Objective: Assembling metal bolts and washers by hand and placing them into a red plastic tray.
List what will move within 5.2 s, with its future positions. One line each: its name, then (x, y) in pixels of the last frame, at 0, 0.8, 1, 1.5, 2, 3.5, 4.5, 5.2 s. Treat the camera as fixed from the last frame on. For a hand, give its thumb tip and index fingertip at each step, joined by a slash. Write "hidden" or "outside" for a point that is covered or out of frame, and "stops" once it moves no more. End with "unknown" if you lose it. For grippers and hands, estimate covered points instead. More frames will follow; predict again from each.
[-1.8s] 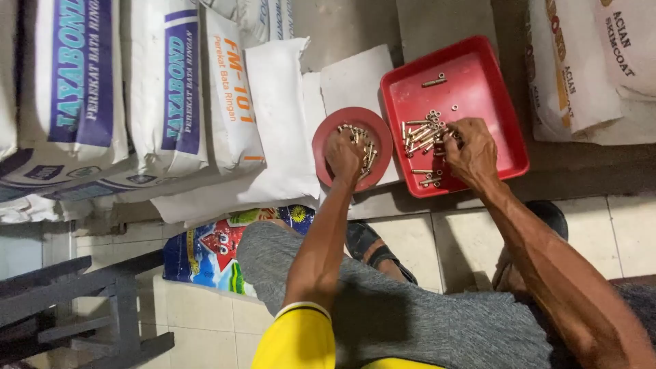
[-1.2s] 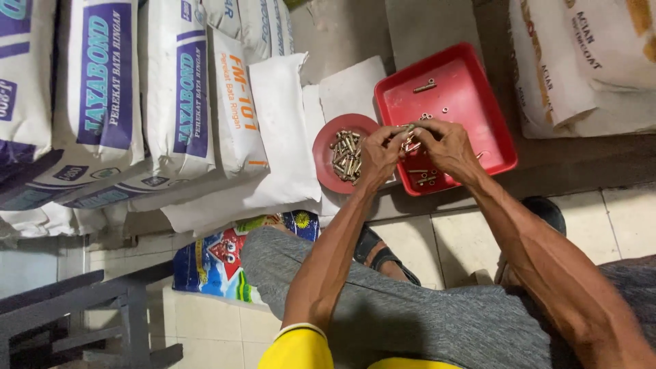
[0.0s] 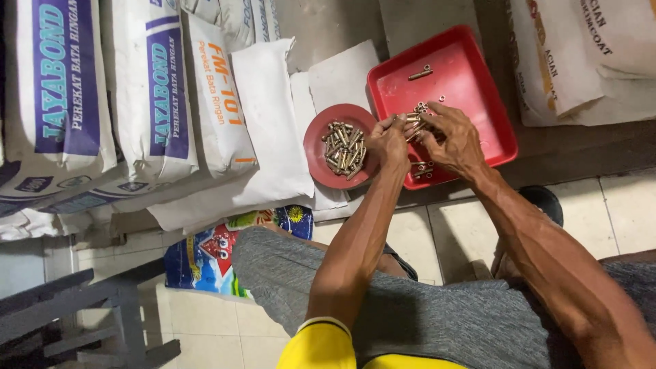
brass anchor bolt: (412, 119) (418, 130) (426, 131) hidden hidden hidden hidden hidden
left hand: (402, 113)/(395, 117) (411, 124)/(413, 127) (359, 125)/(361, 126) (369, 138)/(370, 128) (408, 121)/(413, 117) (362, 144)/(355, 142) (411, 126)/(397, 121) (396, 125)/(390, 128)
right hand: (424, 132)/(420, 119) (429, 136)/(425, 130) (434, 138)/(431, 132) (426, 121)/(420, 116) (426, 128)/(418, 117) (434, 137)/(433, 126) (422, 120)/(422, 112) (420, 140)/(418, 123)

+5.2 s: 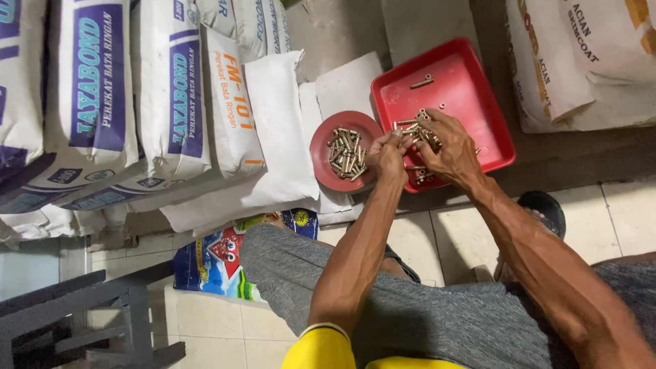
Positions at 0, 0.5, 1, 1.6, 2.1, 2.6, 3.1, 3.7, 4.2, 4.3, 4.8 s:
brass anchor bolt: hidden hidden hidden hidden hidden (410, 130) (414, 136) (412, 138) (417, 144) (421, 144) hidden
left hand: (398, 130)/(393, 133) (406, 135)/(399, 138) (366, 159)/(360, 158) (364, 151)/(363, 151) (363, 148)/(363, 140) (413, 145)/(413, 126) (399, 130)/(392, 135) (397, 132)/(391, 138) (404, 142)/(405, 143) (386, 137)/(387, 140) (348, 160)/(346, 159)
right hand: (420, 143)/(419, 127) (425, 145)/(416, 130) (433, 145)/(433, 132) (435, 143)/(433, 134) (441, 138)/(440, 130) (413, 136)/(411, 132) (423, 143)/(415, 133) (420, 146)/(425, 149) (427, 147)/(424, 141) (428, 148)/(424, 143) (424, 145)/(418, 139)

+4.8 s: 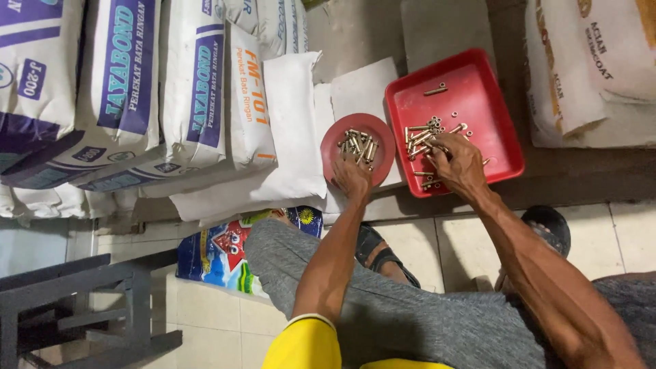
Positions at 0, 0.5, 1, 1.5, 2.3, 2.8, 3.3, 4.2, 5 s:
left hand: (359, 161)/(357, 161) (409, 145)/(404, 143) (414, 141)/(408, 141) (406, 144)/(402, 144) (359, 150)/(351, 149) (362, 142)/(354, 140) (412, 133)/(405, 130) (414, 140)/(412, 143) (377, 149)/(379, 148)
right hand: (436, 151)/(431, 145) (427, 149)/(422, 139) (433, 152)/(430, 144) (429, 157)/(427, 154) (432, 157)/(426, 152) (430, 153)/(424, 151) (424, 156)/(417, 136) (426, 163)/(422, 146) (454, 157)/(449, 152)

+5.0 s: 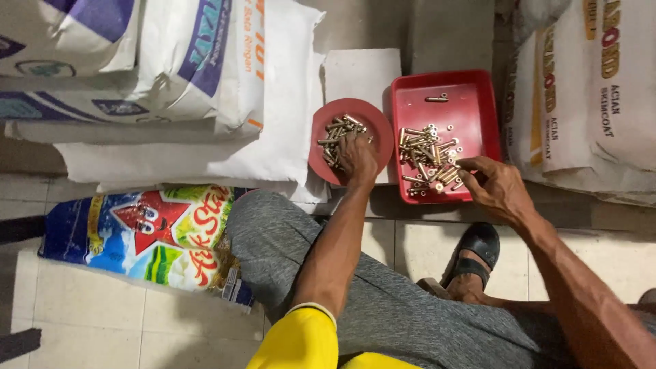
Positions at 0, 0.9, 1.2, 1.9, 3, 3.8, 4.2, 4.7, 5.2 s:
handful of brass bolts: hidden (446, 148) (441, 149) (431, 150) hidden hidden hidden hidden hidden
handful of brass bolts: hidden hidden hidden hidden hidden (437, 152) (437, 149) (424, 152) hidden
left hand: (366, 143)/(366, 142) (441, 136)/(422, 135) (434, 134)/(424, 139) (423, 139)/(415, 144) (350, 168)/(348, 165) (431, 148)/(428, 143) (426, 143)/(419, 143) (414, 144)/(407, 147) (387, 142)/(380, 138)
right hand: (462, 173)/(455, 166) (454, 147)/(456, 139) (453, 153)/(454, 147) (438, 166)/(442, 168) (439, 181)/(436, 172) (448, 166)/(444, 150) (444, 163)/(447, 142) (439, 167)/(440, 146) (434, 179)/(431, 166)

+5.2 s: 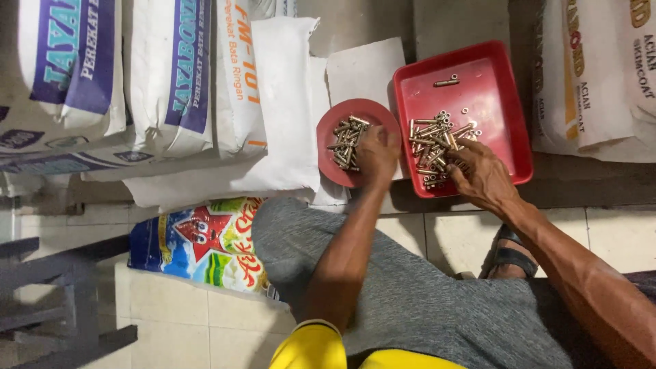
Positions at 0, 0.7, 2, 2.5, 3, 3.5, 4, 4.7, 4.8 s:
left hand: (394, 137)/(387, 133) (420, 135)/(410, 125) (423, 138)/(416, 138) (363, 152)/(362, 149) (374, 152)/(365, 150) (441, 145)/(430, 135) (431, 136)/(423, 136) (426, 139)/(419, 142) (426, 140)/(419, 142)
right hand: (448, 170)/(445, 156) (452, 167)/(448, 150) (446, 167)/(444, 139) (453, 170)/(451, 156) (453, 169)/(449, 158) (452, 163)/(450, 137) (450, 167)/(441, 149) (445, 176)/(449, 168) (446, 173)/(442, 158)

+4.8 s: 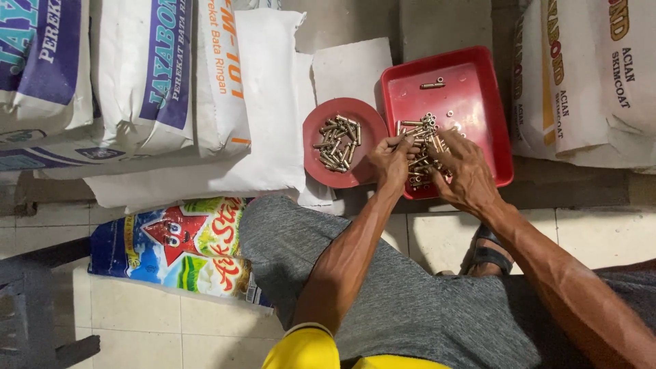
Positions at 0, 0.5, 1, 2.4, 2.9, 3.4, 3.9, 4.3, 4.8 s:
left hand: (412, 137)/(406, 139) (408, 140)/(409, 141) (370, 130)/(364, 127) (419, 148)/(424, 147) (415, 149)/(420, 146) (378, 140)/(379, 138) (389, 142)/(392, 127) (418, 151)/(430, 145) (417, 152)/(424, 144)
right hand: (432, 171)/(429, 156) (439, 168)/(436, 153) (444, 166)/(442, 153) (438, 158)/(438, 136) (441, 166)/(446, 162) (440, 165)/(437, 143) (443, 159)/(440, 139) (447, 168)/(440, 151) (443, 162)/(445, 157)

